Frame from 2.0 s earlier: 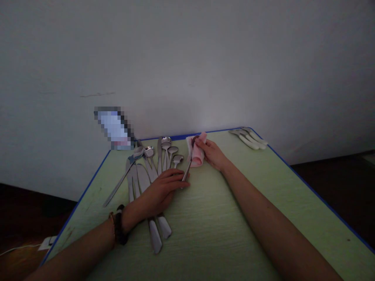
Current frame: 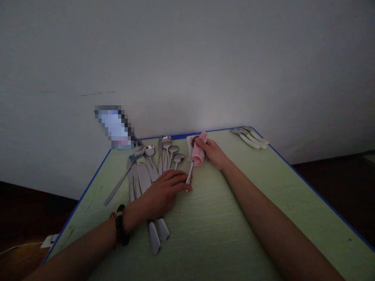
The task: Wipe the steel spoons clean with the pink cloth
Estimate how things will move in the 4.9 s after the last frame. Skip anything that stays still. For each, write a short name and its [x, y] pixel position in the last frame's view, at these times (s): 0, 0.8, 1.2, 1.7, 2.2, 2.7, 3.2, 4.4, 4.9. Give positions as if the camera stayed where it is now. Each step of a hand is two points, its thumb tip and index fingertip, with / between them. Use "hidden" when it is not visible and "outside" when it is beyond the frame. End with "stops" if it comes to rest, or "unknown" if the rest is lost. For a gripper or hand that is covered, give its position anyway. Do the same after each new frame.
steel spoon: [192, 165] [189, 162] [186, 161] [183, 160] [182, 157] [183, 155] [179, 152] [186, 147] [187, 147]
left hand: [171, 193]/[192, 190] [181, 188]/[188, 178] [177, 182]/[180, 177] [174, 178]/[178, 175] [174, 176]/[178, 174] [169, 170]/[176, 168] [166, 162]/[169, 160] [143, 148]/[133, 133] [132, 136]/[128, 127]
right hand: [196, 139]/[194, 144] [196, 144]/[194, 141] [200, 134]/[197, 140] [198, 145]/[196, 142] [194, 145]/[193, 146] [198, 136]/[195, 143] [195, 138]/[194, 144] [201, 134]/[201, 139] [200, 134]/[200, 139]

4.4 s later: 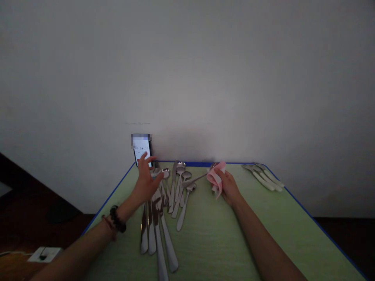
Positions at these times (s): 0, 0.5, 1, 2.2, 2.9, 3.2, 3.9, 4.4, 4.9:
steel spoon: [200, 177] [200, 177] [201, 175] [207, 182] [201, 181] [200, 183] [200, 184] [202, 184] [206, 183]
left hand: [162, 172]/[157, 158] [153, 159]/[152, 151] [180, 174]/[183, 172] [196, 190]/[202, 192] [197, 191]/[201, 189] [196, 191]/[199, 182] [196, 191]/[200, 182] [196, 192]/[200, 184] [195, 191]/[201, 187]
right hand: [214, 168]/[214, 172] [213, 168]/[213, 172] [216, 167]/[214, 168] [224, 161]/[215, 163] [226, 162]/[218, 161] [226, 164]/[218, 164] [212, 173]/[211, 167] [223, 168]/[218, 167] [222, 163]/[212, 166]

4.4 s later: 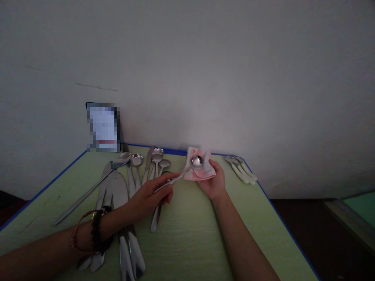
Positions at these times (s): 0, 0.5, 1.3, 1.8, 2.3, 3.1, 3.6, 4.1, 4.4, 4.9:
steel spoon: [181, 175] [186, 174] [180, 181] [180, 183] [181, 185] [181, 187] stops
pink cloth: [199, 165] [198, 170] [193, 171] stops
left hand: [173, 184]/[179, 174] [171, 183]/[179, 178] [172, 189]/[179, 179] [173, 194]/[183, 178] [172, 198]/[184, 180] [175, 205]/[181, 206] stops
right hand: [207, 157]/[201, 156] [206, 152]/[195, 155] [199, 155]/[191, 159] [198, 155]/[190, 160] stops

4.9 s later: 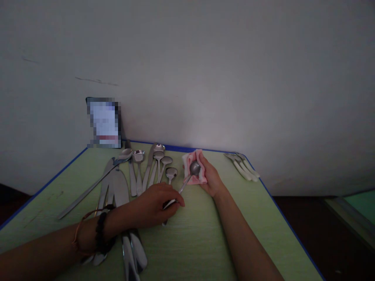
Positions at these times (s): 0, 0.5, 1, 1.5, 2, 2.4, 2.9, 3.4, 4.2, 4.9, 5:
steel spoon: [183, 186] [184, 185] [184, 185] [184, 186] [181, 183] [183, 185] [196, 201] [198, 208] [185, 229] [194, 204] [196, 203]
pink cloth: [195, 168] [194, 168] [193, 168] [193, 169] [191, 169] [190, 169] [189, 178] [187, 182] [188, 166] [186, 166] [185, 169]
left hand: [178, 204]/[183, 206] [178, 203]/[183, 207] [178, 202]/[185, 204] [178, 199]/[186, 201] [178, 196]/[185, 199] [179, 198]/[186, 194] [176, 179]/[172, 191] [175, 182]/[168, 196] [176, 185]/[170, 201] [173, 182]/[177, 185] [173, 180]/[175, 184]
right hand: [198, 152]/[191, 156] [198, 152]/[191, 156] [197, 154]/[190, 159] [198, 153]/[190, 158] [200, 156]/[189, 160] [189, 166]/[187, 161] [180, 177]/[179, 179] [177, 183]/[176, 181] [192, 161]/[190, 159] [187, 168]/[189, 160] [186, 172]/[189, 164]

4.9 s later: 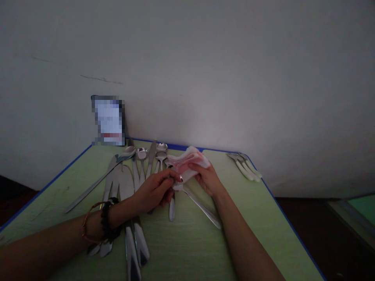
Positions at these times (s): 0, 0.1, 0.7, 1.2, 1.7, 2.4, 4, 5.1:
steel spoon: [196, 201] [198, 200] [196, 204] [197, 193] [193, 197] [195, 190] [200, 173] [190, 130]
pink cloth: [189, 163] [187, 166] [194, 179] [186, 180] [186, 186] [187, 186] [184, 180] [187, 131]
left hand: [176, 178]/[179, 182] [175, 177]/[178, 181] [173, 173]/[176, 177] [175, 174]/[174, 172] [175, 175]/[175, 162] [177, 179]/[172, 180] [166, 143]/[149, 167] [168, 119]/[170, 137]
right hand: [189, 165]/[192, 158] [188, 169]/[191, 161] [191, 174]/[187, 164] [186, 176]/[182, 172] [181, 181]/[177, 174] [182, 179]/[180, 176] [178, 141]/[174, 162] [191, 123]/[181, 124]

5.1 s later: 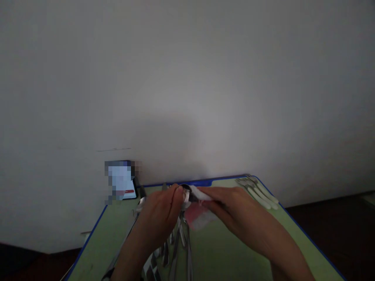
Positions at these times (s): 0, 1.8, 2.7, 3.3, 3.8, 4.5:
steel spoon: [200, 200] [187, 217] [178, 243] [208, 266] [200, 259] [194, 252]
pink cloth: [199, 209] [221, 246] [207, 264] [214, 264] outside [256, 279]
right hand: [201, 201]/[191, 198] [210, 237]/[221, 246] [202, 252]/[210, 254] [212, 263]/[227, 280] [247, 275]/outside [243, 262]/[241, 269]

